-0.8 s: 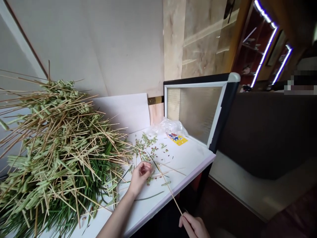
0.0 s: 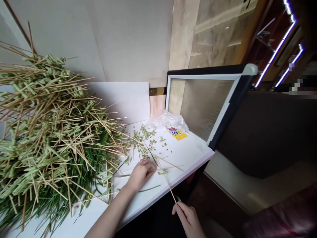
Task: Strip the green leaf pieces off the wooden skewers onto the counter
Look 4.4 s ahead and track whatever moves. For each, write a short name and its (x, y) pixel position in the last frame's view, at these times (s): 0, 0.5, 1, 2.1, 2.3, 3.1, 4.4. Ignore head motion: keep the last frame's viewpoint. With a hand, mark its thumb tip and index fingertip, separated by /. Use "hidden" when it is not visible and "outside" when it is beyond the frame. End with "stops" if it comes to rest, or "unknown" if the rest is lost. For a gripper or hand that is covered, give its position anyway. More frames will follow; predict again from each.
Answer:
wooden skewer with green leaf pieces: (168, 184) (165, 181) (164, 188) (165, 190) (165, 190) stops
left hand: (153, 170)/(155, 170) (149, 159)/(149, 159) (149, 159)/(146, 163) (152, 160)/(150, 162) (152, 160)/(150, 163) (153, 161)/(150, 166) (160, 174)/(155, 175)
right hand: (175, 204)/(173, 216) (176, 210)/(174, 223) (176, 219)/(175, 233) (176, 219)/(175, 235) (177, 219)/(175, 235) stops

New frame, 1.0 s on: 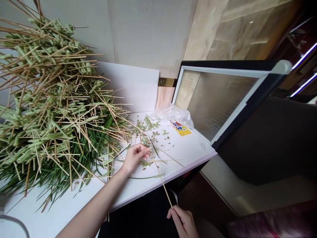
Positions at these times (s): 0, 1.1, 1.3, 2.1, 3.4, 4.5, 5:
wooden skewer with green leaf pieces: (161, 179) (162, 181) (162, 181) (163, 181) (163, 179) (168, 178) (170, 178)
left hand: (151, 149)/(147, 153) (155, 151)/(152, 153) (154, 150)/(151, 153) (155, 152)/(151, 157) (162, 165)/(156, 166) (163, 169)/(164, 170) (146, 150)/(150, 147)

